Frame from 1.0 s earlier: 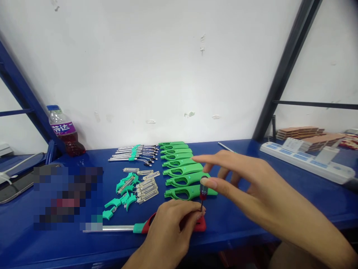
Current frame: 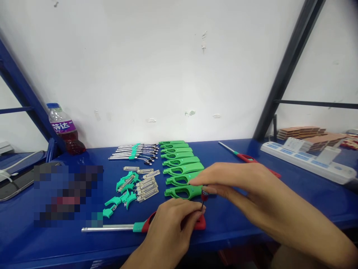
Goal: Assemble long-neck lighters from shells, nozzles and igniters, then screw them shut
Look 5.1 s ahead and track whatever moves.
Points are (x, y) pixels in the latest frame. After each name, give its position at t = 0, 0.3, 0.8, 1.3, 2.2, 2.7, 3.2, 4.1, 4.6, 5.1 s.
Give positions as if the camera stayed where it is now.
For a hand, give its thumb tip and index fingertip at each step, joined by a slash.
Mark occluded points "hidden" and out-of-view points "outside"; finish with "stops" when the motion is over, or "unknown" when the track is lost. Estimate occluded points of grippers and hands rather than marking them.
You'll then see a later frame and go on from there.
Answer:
left hand: (199, 210)/(208, 216) (198, 210)/(208, 219) (198, 209)/(208, 218) (198, 209)/(208, 216) (198, 209)/(210, 215) (197, 209)/(209, 214) (198, 209)/(207, 216) (195, 209)/(208, 213) (200, 226)/(206, 218) (185, 230)/(193, 215)
right hand: (203, 187)/(189, 186) (202, 190)/(193, 178) (203, 190)/(192, 185) (208, 191)/(191, 196) (205, 192)/(197, 194) (204, 187)/(196, 189) (198, 190)/(198, 186) (202, 183)/(202, 191) (197, 187)/(200, 195) (201, 186)/(202, 192)

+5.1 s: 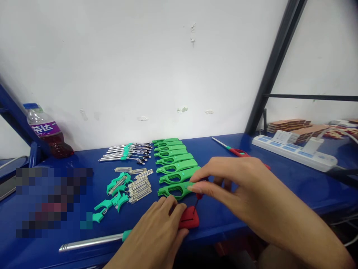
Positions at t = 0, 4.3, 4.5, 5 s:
small screwdriver with red and clear handle: (199, 197) (188, 207) stops
left hand: (179, 228)/(187, 213) (151, 199)/(171, 196) (154, 204)/(173, 201) (155, 207)/(171, 207)

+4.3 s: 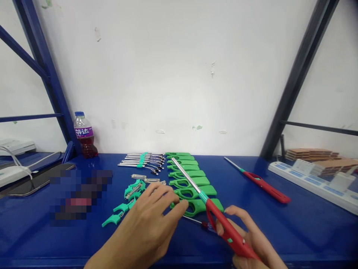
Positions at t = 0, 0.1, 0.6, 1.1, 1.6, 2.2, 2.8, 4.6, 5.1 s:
green shell cover half: (199, 205) (199, 205) (199, 205) (199, 205) (199, 205) (199, 205) (198, 204) (229, 194) (229, 194)
green shell base half: (199, 208) (199, 208) (199, 208) (199, 208) (199, 208) (199, 208) (199, 208) (197, 204) (196, 225)
left hand: (172, 207)/(189, 208) (174, 213)/(190, 214) (176, 215)/(190, 218) (167, 210)/(177, 219) (152, 196)/(161, 200) (132, 172)/(135, 173) (153, 176)/(159, 180) unknown

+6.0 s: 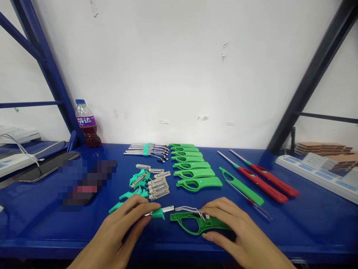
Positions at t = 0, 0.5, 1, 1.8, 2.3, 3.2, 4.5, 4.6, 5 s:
metal nozzle with teal collar and wires: (156, 213) (159, 218) (158, 221) (160, 221) (161, 219) (161, 219) (160, 216) stops
left hand: (150, 217)/(161, 205) (154, 218)/(166, 208) (154, 222)/(166, 216) (163, 222)/(176, 216) (160, 220)/(173, 210) (162, 220)/(176, 211) (155, 217)/(178, 209) (155, 217)/(177, 210) (153, 219)/(182, 208)
right hand: (202, 233)/(195, 217) (204, 226)/(200, 223) (205, 225)/(200, 222) (205, 223)/(201, 222) (205, 223)/(202, 221) (212, 220)/(207, 223) (213, 218)/(206, 220) stops

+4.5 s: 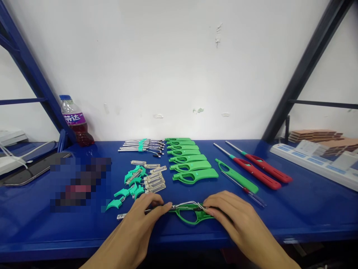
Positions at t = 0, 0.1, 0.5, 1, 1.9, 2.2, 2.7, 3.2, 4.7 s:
left hand: (151, 212)/(173, 203) (151, 212)/(173, 204) (149, 214)/(177, 201) (147, 219)/(176, 203) (151, 221)/(176, 203) (154, 219)/(180, 204) (159, 219)/(178, 206) (147, 205)/(154, 195) (163, 224)/(172, 218)
right hand: (209, 209)/(202, 211) (208, 209)/(202, 211) (209, 209)/(202, 211) (207, 210)/(203, 214) (205, 216)/(203, 216) unknown

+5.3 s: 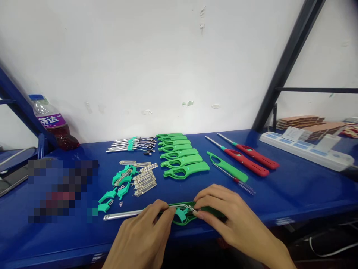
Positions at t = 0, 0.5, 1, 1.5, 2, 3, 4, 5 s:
left hand: (160, 218)/(174, 219) (164, 218)/(177, 216) (170, 214)/(181, 210) (172, 217)/(183, 213) (171, 214)/(183, 205) (169, 209)/(180, 207) (170, 206)/(180, 202) (164, 206)/(179, 200)
right hand: (196, 210)/(194, 215) (195, 212)/(195, 215) (196, 216)/(194, 216) (197, 214)/(196, 215) (197, 214)/(195, 214) (201, 201)/(193, 203) (191, 203)/(185, 206) (194, 211)/(192, 211)

